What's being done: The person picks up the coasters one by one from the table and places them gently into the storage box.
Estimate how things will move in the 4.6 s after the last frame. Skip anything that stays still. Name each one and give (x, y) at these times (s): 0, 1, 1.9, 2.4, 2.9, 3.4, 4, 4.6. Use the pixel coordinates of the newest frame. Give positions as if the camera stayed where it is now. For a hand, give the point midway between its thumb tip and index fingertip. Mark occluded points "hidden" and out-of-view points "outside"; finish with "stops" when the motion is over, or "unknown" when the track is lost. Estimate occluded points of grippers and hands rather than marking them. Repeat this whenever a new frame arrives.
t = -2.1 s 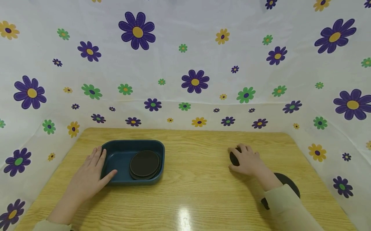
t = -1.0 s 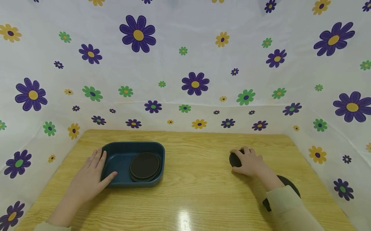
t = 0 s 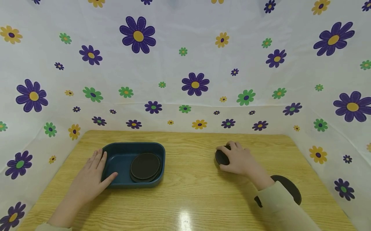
round black coaster: (228, 157) (194, 149) (166, 151) (155, 154) (145, 158) (143, 161) stops
right hand: (219, 155) (186, 150) (158, 153) (148, 156) (139, 160) (136, 163) (139, 163) (148, 159)

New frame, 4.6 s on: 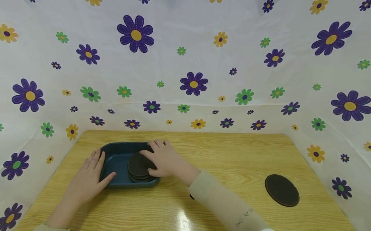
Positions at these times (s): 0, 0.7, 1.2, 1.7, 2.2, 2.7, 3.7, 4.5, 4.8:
right hand: (147, 159) (163, 157) (177, 160) (192, 163) (210, 163) (225, 165) (250, 170) (262, 177) (262, 178)

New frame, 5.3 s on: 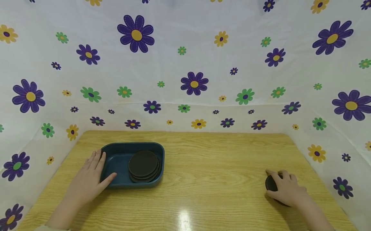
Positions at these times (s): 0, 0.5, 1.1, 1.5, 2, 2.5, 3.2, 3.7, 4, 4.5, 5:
round black coaster: (282, 190) (280, 187) (269, 171) (258, 162) (241, 151) (224, 143) (202, 139) (188, 142) (179, 143) (164, 148) (151, 153)
right hand: (264, 178) (262, 177) (253, 164) (244, 156) (230, 147) (214, 141) (192, 139) (179, 142) (171, 143) (156, 149) (143, 155)

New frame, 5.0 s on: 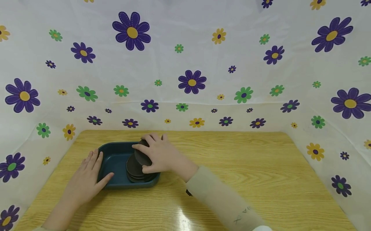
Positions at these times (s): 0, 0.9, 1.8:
round black coaster: (148, 153) (138, 163) (139, 166)
right hand: (140, 155) (130, 167) (135, 165)

